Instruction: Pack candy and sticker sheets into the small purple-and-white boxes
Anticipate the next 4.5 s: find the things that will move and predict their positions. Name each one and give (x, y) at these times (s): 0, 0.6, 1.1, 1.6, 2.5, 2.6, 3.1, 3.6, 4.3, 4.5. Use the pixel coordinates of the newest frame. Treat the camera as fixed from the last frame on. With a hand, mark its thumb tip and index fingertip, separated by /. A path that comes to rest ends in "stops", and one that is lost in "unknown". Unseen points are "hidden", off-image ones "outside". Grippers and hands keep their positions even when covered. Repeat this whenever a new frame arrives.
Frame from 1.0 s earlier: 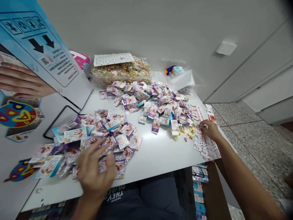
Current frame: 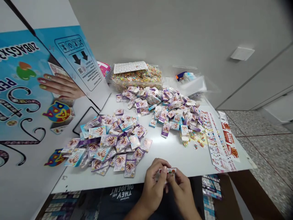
small purple-and-white box: (166, 130) (166, 130) (166, 130) (166, 130) (171, 144) (173, 150) (170, 156) (165, 157) (167, 163) (164, 160)
nail sticker sheet: (168, 172) (180, 174) (190, 162) (183, 161) (197, 148) (189, 150) (178, 150) (175, 154) (171, 157) hidden
small clear candy packet: (196, 147) (196, 147) (196, 147) (196, 147) (195, 148) (188, 154) hidden hidden hidden hidden
left hand: (166, 164)/(170, 172) (178, 177)/(179, 170) (189, 163)/(188, 162) (184, 158)/(181, 158) (171, 144)/(172, 141) (176, 150)/(176, 149) (174, 161)/(169, 151) (172, 156)/(164, 154) (170, 170)/(169, 145) (169, 164)/(164, 143)
right hand: (166, 173)/(164, 169) (180, 174)/(176, 175) (192, 164)/(185, 166) (189, 165)/(182, 158) (197, 152)/(192, 151) (192, 153)/(187, 152) (181, 151)/(177, 150) (178, 156)/(177, 152) (171, 158)/(172, 152) (168, 162)/(164, 158)

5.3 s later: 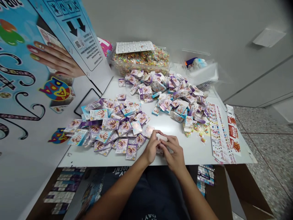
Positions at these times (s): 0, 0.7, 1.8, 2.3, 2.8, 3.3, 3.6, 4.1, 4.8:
left hand: (160, 139)/(161, 135) (154, 134)/(163, 135) (173, 153)/(171, 137) (171, 152)/(170, 137) (172, 154)/(172, 141) (169, 149)/(169, 136) (167, 152)/(165, 138) unknown
right hand: (162, 145)/(157, 140) (162, 144)/(159, 143) (170, 141)/(173, 146) (170, 140)/(172, 149) (168, 146)/(174, 154) (166, 150)/(167, 136) (172, 152)/(165, 148) (214, 131)/(215, 120) (214, 129)/(212, 123)

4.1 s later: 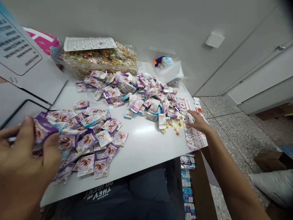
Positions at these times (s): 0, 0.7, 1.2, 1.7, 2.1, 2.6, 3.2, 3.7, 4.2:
small purple-and-white box: (162, 121) (162, 121) (162, 121) (162, 121) (162, 121) (162, 121) (155, 126) (148, 131) (149, 149)
nail sticker sheet: (190, 119) (189, 119) (193, 122) (154, 166) (151, 164) (167, 154) (171, 137) (165, 129) (158, 147)
right hand: (186, 123)/(186, 113) (186, 121)/(184, 116) (202, 117)/(200, 118) (158, 181)/(150, 171) (152, 160)/(150, 160) (171, 150)/(168, 148) (174, 136)/(172, 133) (160, 134)/(159, 132) (162, 140)/(162, 141)

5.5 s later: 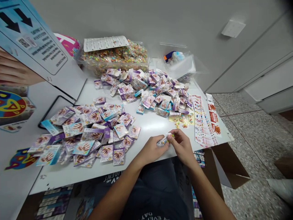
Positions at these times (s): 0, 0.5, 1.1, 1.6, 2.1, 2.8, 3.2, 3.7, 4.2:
small purple-and-white box: (163, 142) (163, 147) (166, 148) (163, 147) (165, 156) (163, 165) (163, 160) (160, 153) (157, 151)
small clear candy packet: (172, 136) (173, 138) (174, 140) (181, 139) (170, 167) (173, 169) (170, 163) (166, 162) (159, 150)
left hand: (171, 142)/(168, 147) (166, 137)/(165, 143) (168, 140)/(170, 145) (162, 140)/(167, 145) (161, 156)/(170, 157) (162, 174)/(173, 166) (164, 167)/(171, 161) (162, 154)/(167, 157) (154, 143)/(163, 149)
right hand: (168, 135)/(170, 134) (167, 141)/(167, 143) (175, 136)/(175, 141) (182, 137)/(184, 133) (175, 171)/(173, 171) (175, 173)/(175, 167) (172, 166)/(172, 159) (172, 165)/(163, 161) (176, 142)/(180, 132)

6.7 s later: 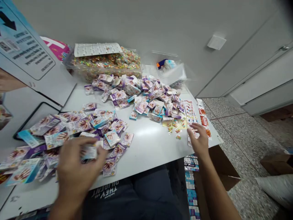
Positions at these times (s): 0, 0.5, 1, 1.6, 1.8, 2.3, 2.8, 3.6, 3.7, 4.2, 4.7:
small blue-and-white box: (134, 116) (134, 116) (134, 116) (134, 116) (134, 116) (134, 116) (132, 116) (133, 115) (134, 116) (141, 118) (155, 145)
small blue-and-white box: hidden hidden hidden hidden hidden hidden hidden (138, 104) (138, 104) (146, 112) (144, 127)
nail sticker sheet: hidden (192, 120) (202, 116) (153, 176) (143, 172) (146, 164) (187, 133) (186, 133) (191, 133) (189, 138) (186, 137)
right hand: (188, 129)/(189, 126) (190, 123)/(188, 113) (207, 113)/(205, 113) (162, 180)/(149, 170) (143, 193)/(137, 177) (149, 168)/(145, 158) (180, 138)/(189, 129) (186, 134)/(186, 133) (191, 133)/(192, 132) (190, 141)/(184, 136) (179, 139)/(179, 136)

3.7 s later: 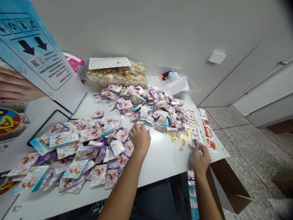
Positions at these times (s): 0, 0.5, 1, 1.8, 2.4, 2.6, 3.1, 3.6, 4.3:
small blue-and-white box: (139, 125) (146, 128) (159, 156) (154, 163) (153, 167) (154, 168) (150, 169) (152, 170) (153, 170)
small blue-and-white box: (143, 114) (151, 122) (150, 138) stops
nail sticker sheet: (196, 144) (194, 150) (190, 149) (186, 147) (185, 152) (169, 167) (163, 164) (163, 164) (158, 165)
small clear candy packet: (181, 149) (181, 149) (182, 149) hidden hidden hidden (163, 171) hidden hidden
left hand: (147, 130)/(144, 126) (151, 129)/(150, 127) (154, 164)/(157, 162) (156, 161)/(152, 158) (149, 161)/(153, 160) (163, 177)/(156, 161) (165, 183)/(155, 161) (164, 173)/(158, 167) (163, 173)/(159, 169)
right hand: (196, 145)/(196, 144) (195, 154)/(189, 148) (183, 151)/(183, 147) (184, 150)/(183, 153) (184, 159)/(181, 160) (173, 170)/(169, 175) (163, 161)/(161, 159) (165, 166)/(159, 159) (161, 165)/(157, 166)

